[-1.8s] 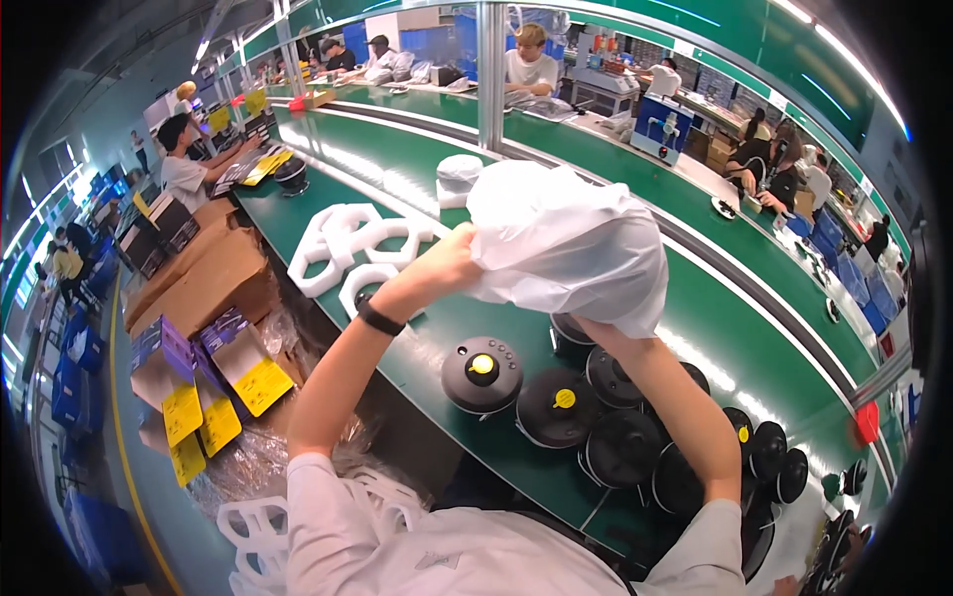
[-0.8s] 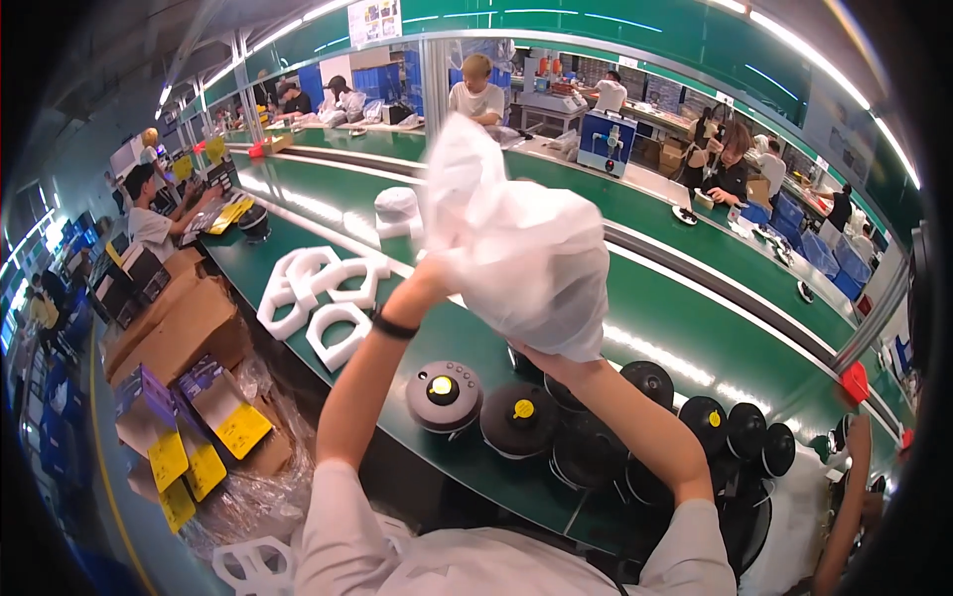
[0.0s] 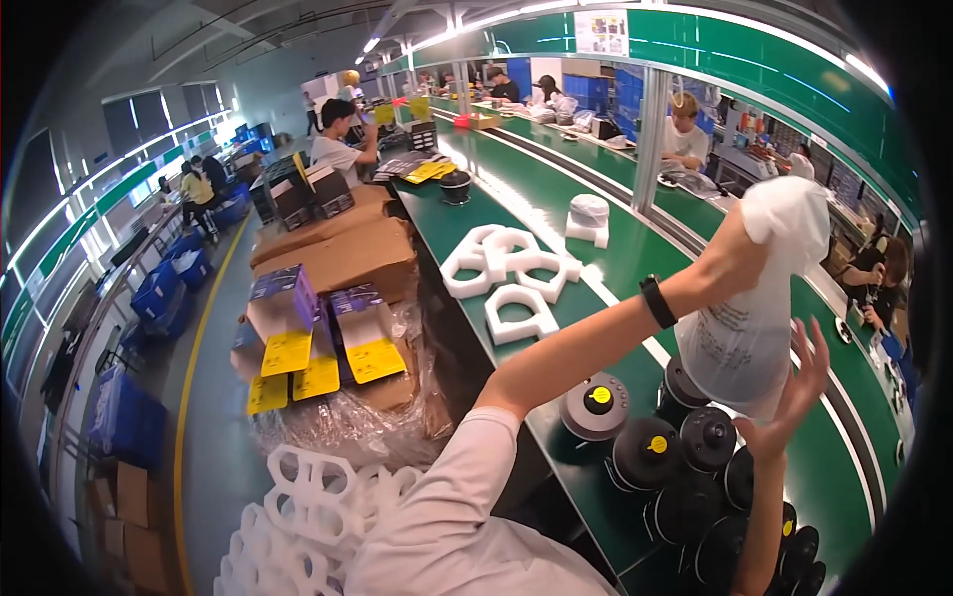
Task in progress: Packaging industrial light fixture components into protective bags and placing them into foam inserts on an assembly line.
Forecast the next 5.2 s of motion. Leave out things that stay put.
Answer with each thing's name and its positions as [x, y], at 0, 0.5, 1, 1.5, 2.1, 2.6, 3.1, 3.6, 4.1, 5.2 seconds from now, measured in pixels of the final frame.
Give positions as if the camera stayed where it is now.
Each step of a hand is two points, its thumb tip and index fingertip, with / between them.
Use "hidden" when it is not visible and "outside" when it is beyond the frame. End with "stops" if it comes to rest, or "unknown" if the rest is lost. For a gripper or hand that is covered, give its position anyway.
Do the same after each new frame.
light fixture in white bag: [740, 320] [808, 338] [731, 283] [631, 275] [569, 294] [522, 275] [514, 284] [515, 301] [629, 307] [694, 283]
white foam insert: [518, 314] [518, 314] [518, 314] [518, 314] [518, 314] [518, 314] [522, 329] [516, 331] [634, 342] [696, 307]
black round fixture with yellow sticker: [594, 408] [594, 408] [594, 408] [594, 408] [594, 408] [594, 408] [594, 408] [594, 408] [594, 408] [582, 373]
left hand: [782, 219]/[794, 213] [805, 231]/[826, 230] [765, 194]/[785, 192] [563, 216]/[581, 207] [533, 262]/[577, 290] [494, 278]/[501, 277] [499, 313]/[493, 296] [527, 356]/[495, 316] [619, 352]/[610, 332] [577, 369]/[580, 352]
right hand: [724, 416]/[808, 326] [790, 404]/[800, 330] [801, 350]/[718, 309] [642, 331]/[687, 261] [603, 373]/[610, 274] [517, 303]/[543, 240] [508, 299]/[538, 263] [515, 330]/[538, 287] [632, 341]/[652, 298] [680, 589]/[731, 548]

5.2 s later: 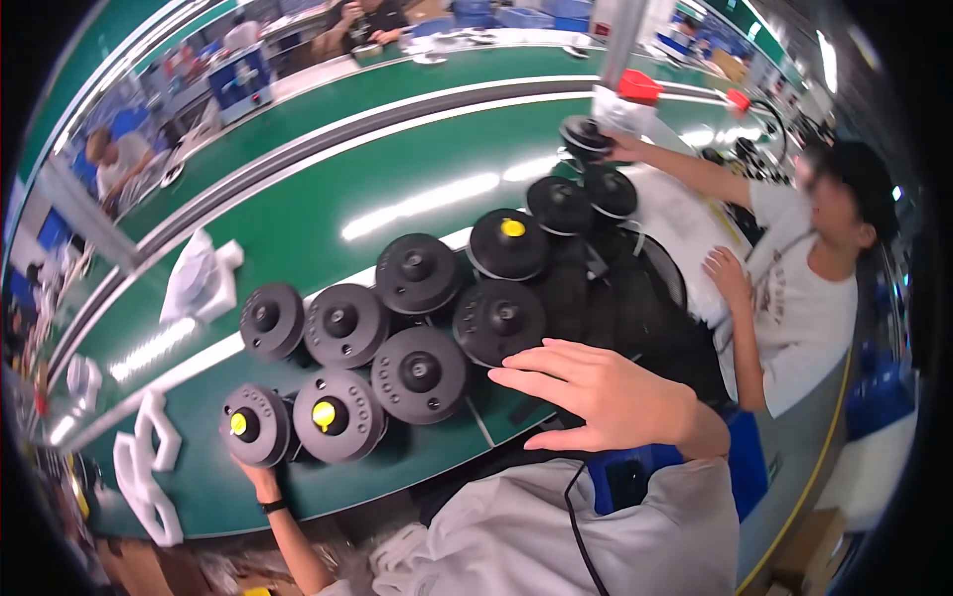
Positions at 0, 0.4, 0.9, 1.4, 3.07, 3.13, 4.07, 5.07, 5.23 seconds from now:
light fixture in white bag: [619, 113] [619, 113] [619, 113] [619, 113] [593, 111] [592, 97] [520, 125] [552, 173] [551, 171]
black round fixture with yellow sticker: [256, 426] [230, 384] [234, 385] stops
left hand: [251, 431]/[235, 421] [238, 393]/[219, 387] [261, 430]/[235, 414] [281, 466]/[216, 464] unknown
right hand: [534, 444]/[500, 371] [584, 436]/[585, 371] [580, 405]/[574, 350] [562, 316]/[540, 284] [618, 107]/[598, 103] [627, 93]/[606, 89] [580, 130]/[520, 104] [591, 157]/[529, 133] [586, 187]/[534, 141]

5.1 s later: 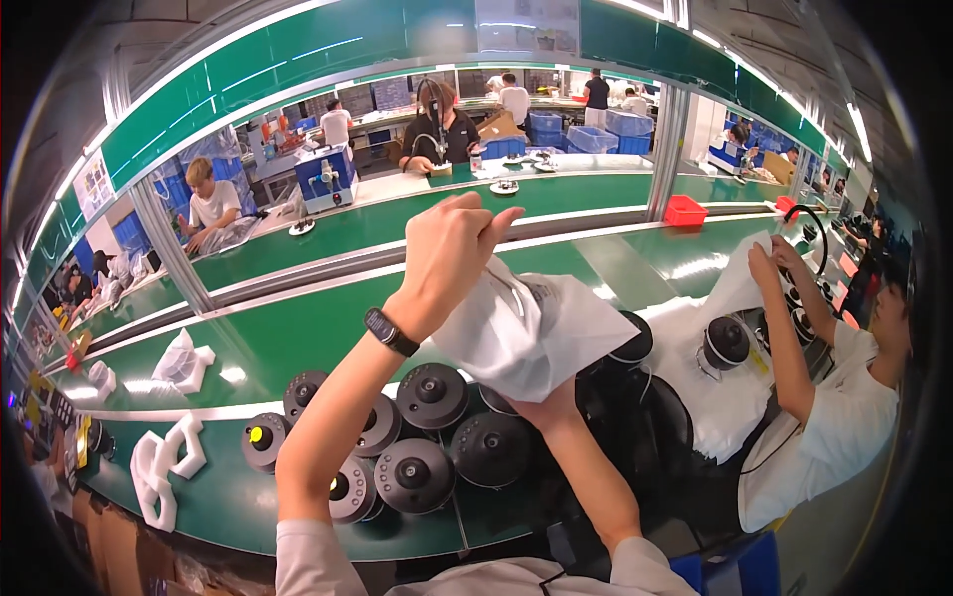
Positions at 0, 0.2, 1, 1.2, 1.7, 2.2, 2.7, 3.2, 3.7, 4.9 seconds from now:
light fixture in white bag: [521, 331] [509, 328] [458, 325] [444, 316] [433, 339] [416, 364] [456, 362] [449, 364] [434, 328] [178, 516]
left hand: [518, 211]/[479, 231] [539, 189]/[492, 225] [418, 312]/[404, 300] [318, 372]/[248, 313] [384, 272]/[390, 249] [440, 262]/[462, 225] [445, 365]/[443, 296] [373, 224]/[394, 251] [458, 212]/[464, 212] [186, 534]/[187, 517]
right hand: [560, 315]/[513, 292] [538, 346]/[508, 303] [530, 327]/[470, 313] [549, 321]/[494, 300] [468, 353]/[439, 333] [462, 345]/[491, 279] [400, 328]/[390, 300] [464, 434]/[509, 326] [553, 315]/[470, 347] [182, 486]/[195, 473]

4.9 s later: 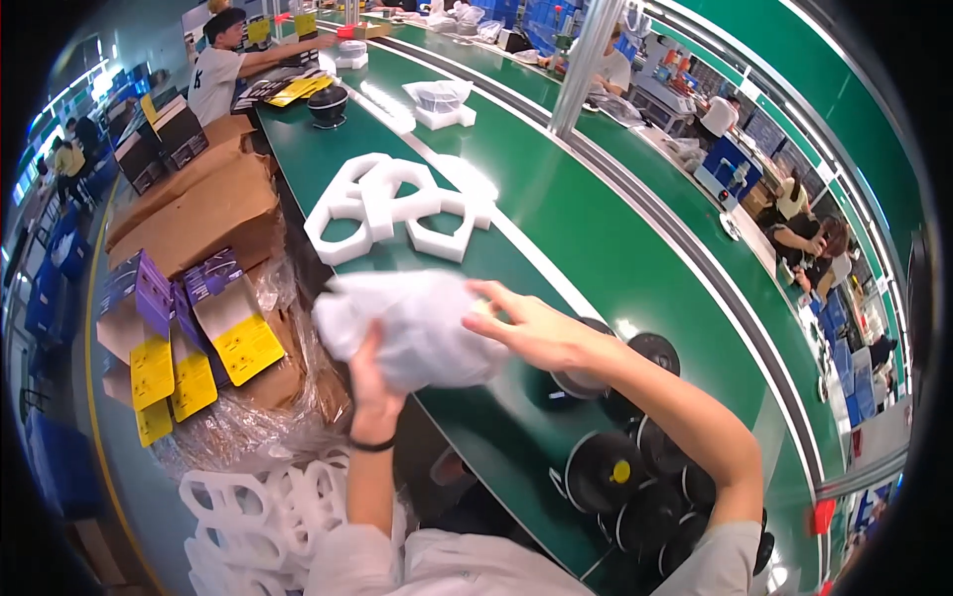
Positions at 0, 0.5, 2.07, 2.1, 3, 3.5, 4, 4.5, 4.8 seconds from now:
light fixture in white bag: [421, 329] [402, 395] [450, 317] [452, 317] [744, 275] [702, 353] [718, 352] [703, 331] [703, 331]
white foam insert: [444, 223] [472, 301] [463, 363] [466, 363] [701, 317] [672, 371] [678, 357] [658, 324] [658, 324]
light fixture in white bag: hidden hidden hidden hidden [803, 538] [803, 538] [803, 538] [802, 531] [788, 520]
left hand: [376, 323]/[394, 301] [333, 372]/[358, 353] [457, 376]/[427, 307] [458, 378]/[427, 307] [714, 332]/[748, 255] [685, 366]/[697, 336] [584, 307]/[592, 273] [472, 382]/[459, 358] [452, 411]/[428, 396]
right hand: [469, 304]/[478, 289] [465, 339]/[463, 314] [475, 359]/[450, 292] [474, 359]/[452, 291] [737, 326]/[790, 263] [697, 386]/[727, 339] [701, 391]/[733, 345] [813, 543]/[809, 540] [802, 537]/[790, 532]

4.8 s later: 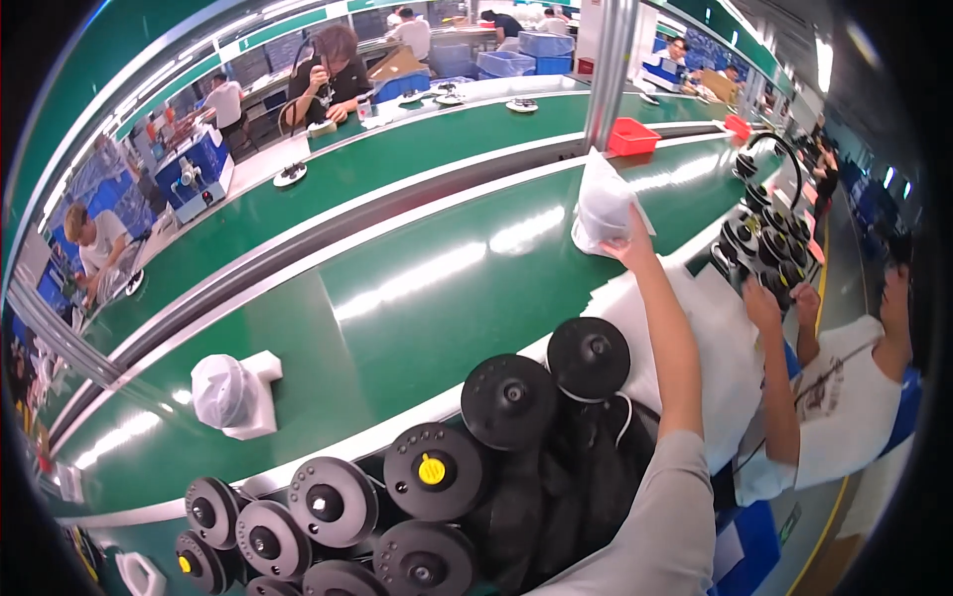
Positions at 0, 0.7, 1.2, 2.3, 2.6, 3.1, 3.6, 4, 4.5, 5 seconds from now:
light fixture in white bag: [605, 209] [616, 185] [365, 96] [188, 399] [176, 433] [136, 463] [162, 459] [185, 477] [169, 534] outside
white foam insert: [144, 558] [144, 558] [144, 558] outside [176, 579] [180, 592] stops
left hand: outside outside [152, 577]/[125, 575] outside [172, 579]/[154, 569] [115, 546]/[119, 534] [142, 518]/[139, 481] [109, 519]/[114, 517] unknown
right hand: [637, 201]/[624, 210] [654, 191]/[632, 180] [419, 120]/[369, 125] [162, 471]/[146, 443] [164, 484]/[132, 481] [141, 486]/[123, 476] [150, 490]/[125, 492] [173, 488]/[154, 475] [225, 535]/[189, 534] unknown

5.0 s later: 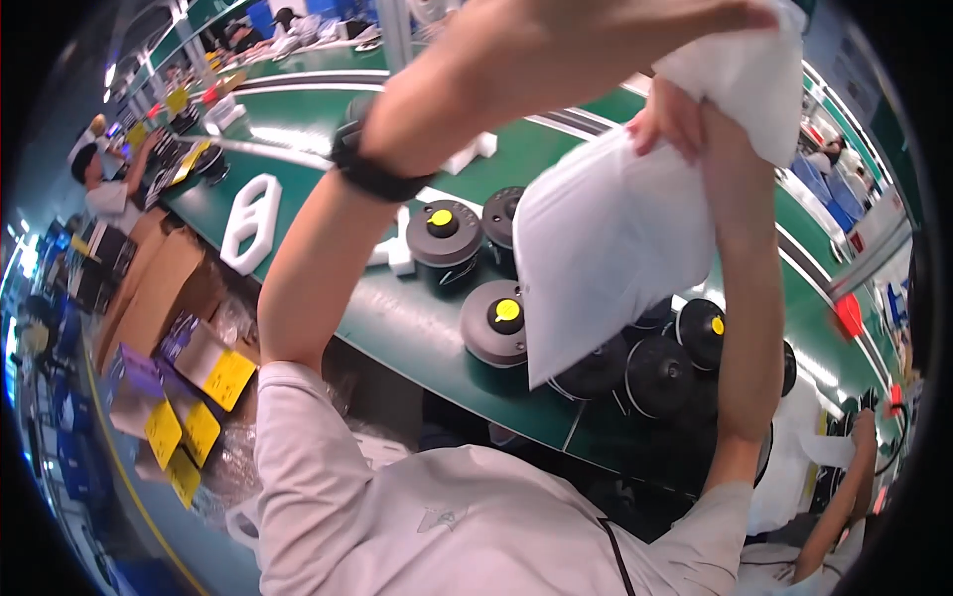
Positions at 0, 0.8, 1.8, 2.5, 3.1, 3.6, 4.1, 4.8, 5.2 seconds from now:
light fixture in white bag: [614, 238] [362, 147] [468, 144] [397, 115] [386, 152] [375, 209] [360, 204] [355, 216] [358, 214]
white foam insert: [395, 246] [395, 246] [395, 246] [395, 246] [395, 246] [395, 246] [354, 236] stops
left hand: [700, 93]/[709, 67] [314, 132]/[328, 117] [297, 58]/[396, 8] [307, 21]/[375, 24] [340, 116]/[338, 92] [344, 214]/[352, 218] [343, 225]/[351, 214] [372, 251]/[344, 215] [375, 249]/[341, 218]
right hand: [667, 105]/[638, 108] [393, 238]/[418, 94] [490, 261]/[560, 110] [409, 240]/[461, 106] [441, 109]/[392, 138] [338, 198]/[375, 166] [343, 194]/[353, 168] [335, 211]/[334, 186] [339, 206]/[339, 187]

